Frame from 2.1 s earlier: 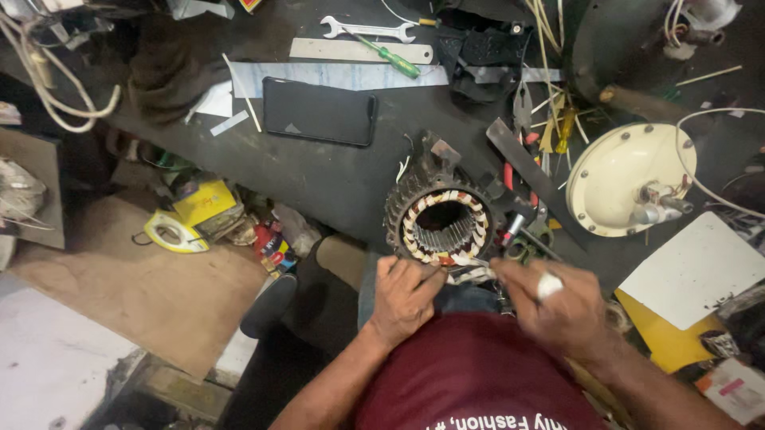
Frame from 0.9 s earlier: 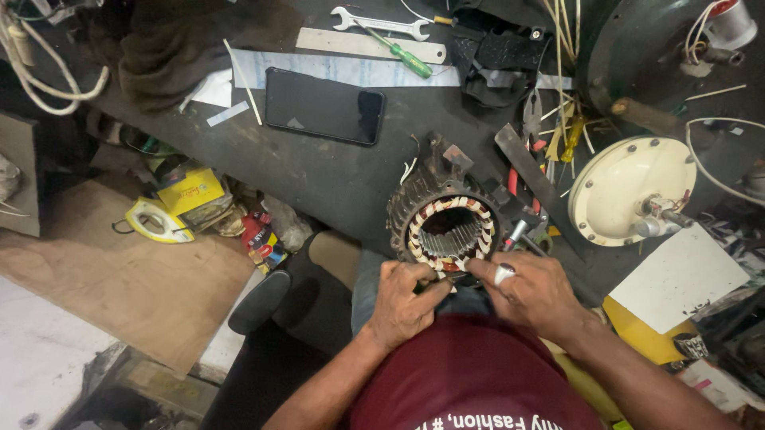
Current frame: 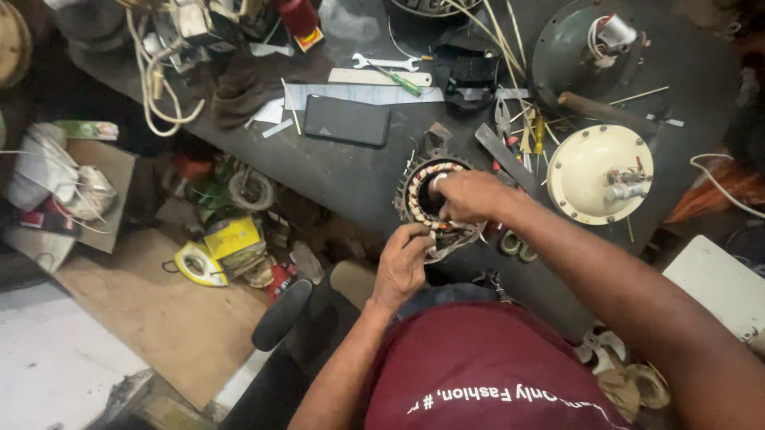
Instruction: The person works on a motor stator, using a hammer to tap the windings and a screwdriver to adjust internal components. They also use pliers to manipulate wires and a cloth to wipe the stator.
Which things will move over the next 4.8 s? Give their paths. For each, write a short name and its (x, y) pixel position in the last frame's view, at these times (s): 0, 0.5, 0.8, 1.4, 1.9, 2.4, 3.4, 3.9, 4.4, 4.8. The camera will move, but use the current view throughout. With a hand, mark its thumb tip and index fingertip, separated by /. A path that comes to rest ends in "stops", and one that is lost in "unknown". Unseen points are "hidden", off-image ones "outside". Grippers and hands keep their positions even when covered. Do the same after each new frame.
white cotton binding tape: (449, 245) (459, 235) (485, 205) (471, 220) (466, 218) (443, 228) (483, 246) (482, 253) (466, 246) (453, 238)
left hand: (424, 250)/(431, 240) (449, 210)/(450, 199) (458, 205)/(456, 199) (449, 209)/(439, 206) (441, 201)/(433, 204) (434, 207)/(432, 211) (462, 209)/(455, 205) (448, 205)/(448, 191) (446, 236)/(452, 229) (446, 232)/(446, 229)
right hand: (443, 216)/(438, 198) (473, 208)/(466, 184) (457, 244)/(460, 226) (464, 271)/(461, 268) (430, 244)/(429, 233) (445, 264)/(457, 253) (525, 228)/(529, 219) (469, 232)/(471, 178) (452, 209)/(436, 165) (445, 255)/(462, 252)

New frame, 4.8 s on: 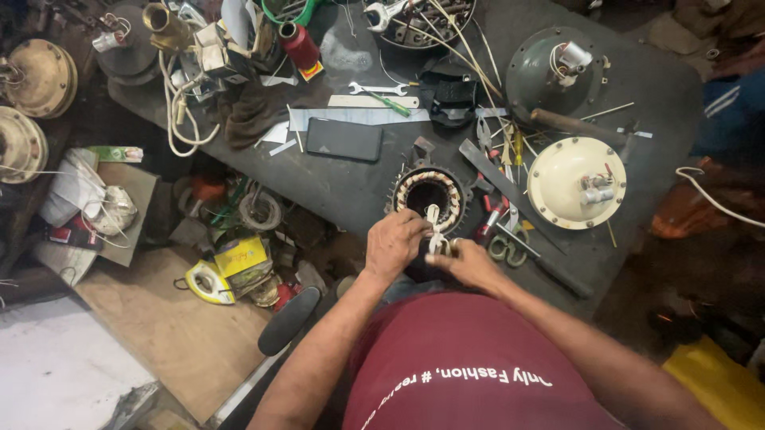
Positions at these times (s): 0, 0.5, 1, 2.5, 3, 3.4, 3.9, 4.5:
white cotton binding tape: (438, 240) (456, 242) (445, 243) (446, 258) (445, 249) (445, 254) (459, 245) (536, 281)
left hand: (428, 231)/(428, 227) (425, 222)/(433, 216) (423, 233)/(431, 230) (430, 239)/(429, 237) (424, 236)/(429, 234) (432, 251)/(431, 229) (437, 232)/(435, 228) (478, 269)/(484, 241)
right hand: (433, 258)/(450, 258) (486, 277)/(487, 279) (454, 261)/(457, 270) (454, 275)/(454, 270) (450, 263)/(453, 268) (453, 239)/(455, 256) (480, 242)/(482, 254) (604, 332)/(575, 321)

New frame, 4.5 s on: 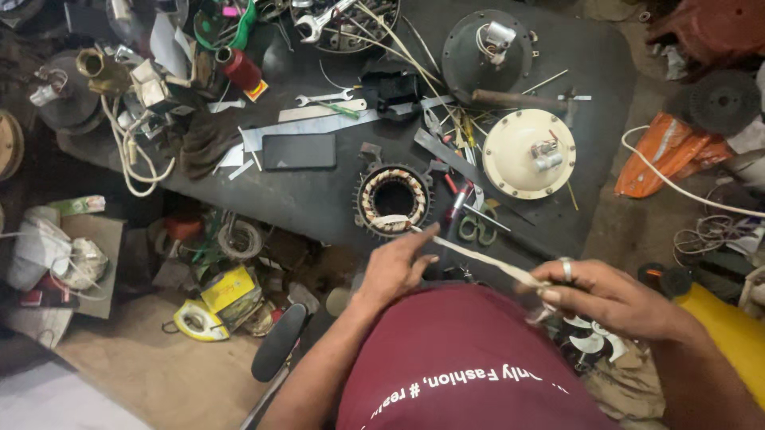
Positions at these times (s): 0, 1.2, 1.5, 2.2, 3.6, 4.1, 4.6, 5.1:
white cotton binding tape: (488, 260) (408, 278) (424, 275) (430, 244) (423, 251) (433, 259) (426, 233) (426, 215)
left hand: (434, 259)/(435, 231) (411, 271)/(412, 257) (412, 266)/(413, 257) (415, 255)/(418, 251) (421, 265)/(427, 263) (422, 269)/(426, 267) (401, 229)/(400, 232) (412, 198)/(417, 214)
right hand: (554, 297)/(528, 291) (438, 296)/(419, 292) (435, 254)/(422, 220) (436, 207)/(424, 197) (434, 237)/(413, 224) (421, 231)/(407, 226) (420, 233)/(405, 228) (429, 272)/(421, 253)

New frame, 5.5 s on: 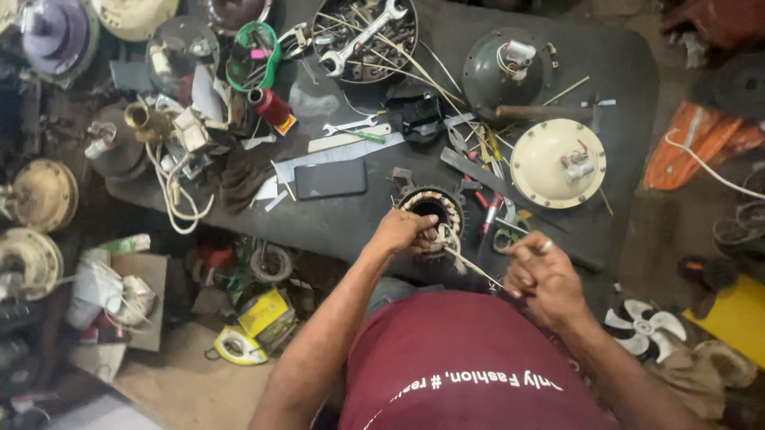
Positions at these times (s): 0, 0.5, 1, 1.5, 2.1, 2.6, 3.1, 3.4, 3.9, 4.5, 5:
white cotton binding tape: (457, 251) (438, 251) (460, 265) (453, 263) (461, 272) (461, 275) (454, 301) (454, 319) (452, 246) (432, 273) (424, 259)
left hand: (434, 217)/(431, 234) (417, 225)/(410, 211) (412, 237)/(416, 225) (402, 209)/(400, 210) (421, 267)/(410, 260) (433, 282)/(433, 275) (439, 297)/(446, 282) (412, 343)/(420, 326) (422, 251)/(405, 232) (414, 213)/(404, 217) (422, 218)/(425, 228)
right hand: (522, 254)/(516, 258) (452, 269)/(454, 268) (497, 299)/(502, 297) (489, 242)/(489, 245) (487, 286)/(499, 290) (483, 260)/(481, 268) (478, 329)/(467, 328) (477, 326)/(466, 313) (463, 260)/(459, 265) (457, 275)/(459, 266) (441, 259)/(450, 251)

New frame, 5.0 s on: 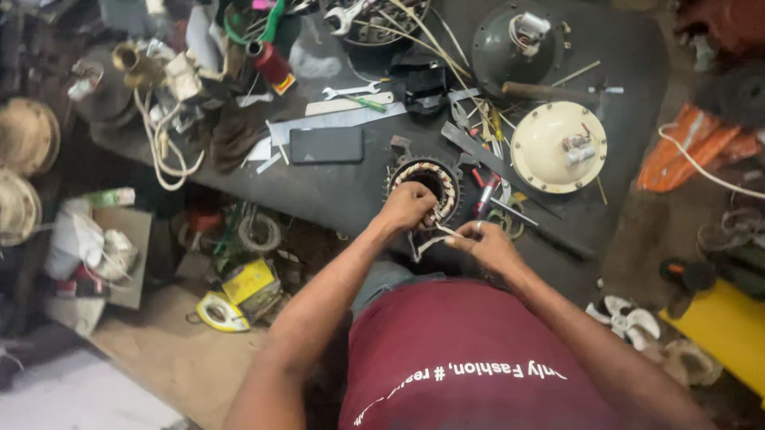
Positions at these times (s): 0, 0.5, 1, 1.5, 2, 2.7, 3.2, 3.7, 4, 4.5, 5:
white cotton binding tape: (430, 241) (440, 242) (452, 207) (448, 229) (455, 233) (457, 228) (460, 232) (452, 234) (455, 223) (435, 236) (423, 246)
left hand: (431, 200)/(433, 211) (432, 218)/(425, 206) (439, 192)/(431, 195) (433, 221)/(430, 206) (436, 229)/(437, 209) (441, 234)/(429, 223) (434, 240)/(429, 230) (431, 222)/(426, 215) (431, 230)/(426, 234) (439, 229)/(448, 216) (424, 228)/(439, 220)
right hand: (448, 242)/(457, 235) (460, 241)/(450, 252) (454, 237)/(447, 254) (493, 231)/(479, 240) (495, 244)/(479, 247) (495, 214)/(485, 230) (493, 225)/(480, 239) (494, 238)/(478, 245) (476, 226)/(465, 238) (444, 245)/(454, 232) (450, 224)/(445, 226)

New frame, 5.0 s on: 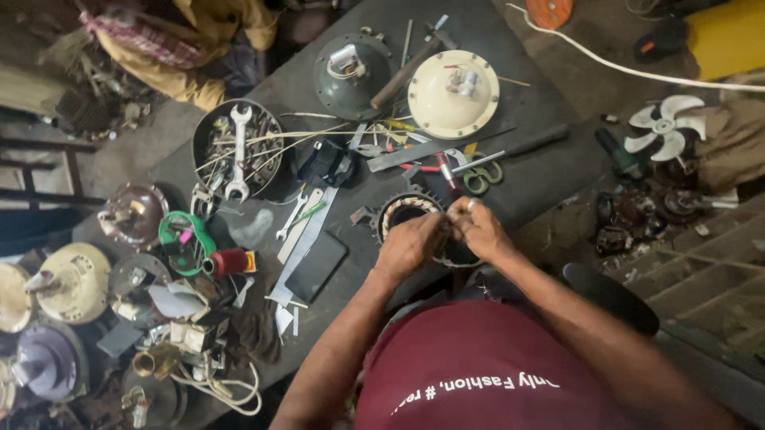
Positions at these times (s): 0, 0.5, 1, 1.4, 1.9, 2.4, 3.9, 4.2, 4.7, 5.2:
white cotton binding tape: (449, 248) (439, 248) (443, 243) (445, 225) (450, 233) (461, 224) (460, 208) (454, 249) (452, 211) (447, 209)
left hand: (436, 237)/(439, 221) (430, 229)/(433, 220) (442, 234)/(436, 243) (418, 202)/(414, 197) (424, 196)/(429, 184) (444, 229)/(441, 233) (458, 214)/(457, 211) (430, 229)/(430, 220) (446, 219)/(446, 215) (429, 213)/(424, 216)
right hand: (452, 213)/(450, 218) (445, 233)/(455, 187) (449, 243)/(451, 233) (463, 234)/(465, 233) (462, 213)/(465, 223) (482, 211)/(480, 209) (474, 211)/(465, 197) (482, 179)/(479, 180) (461, 210)/(446, 203) (471, 200)/(463, 201)

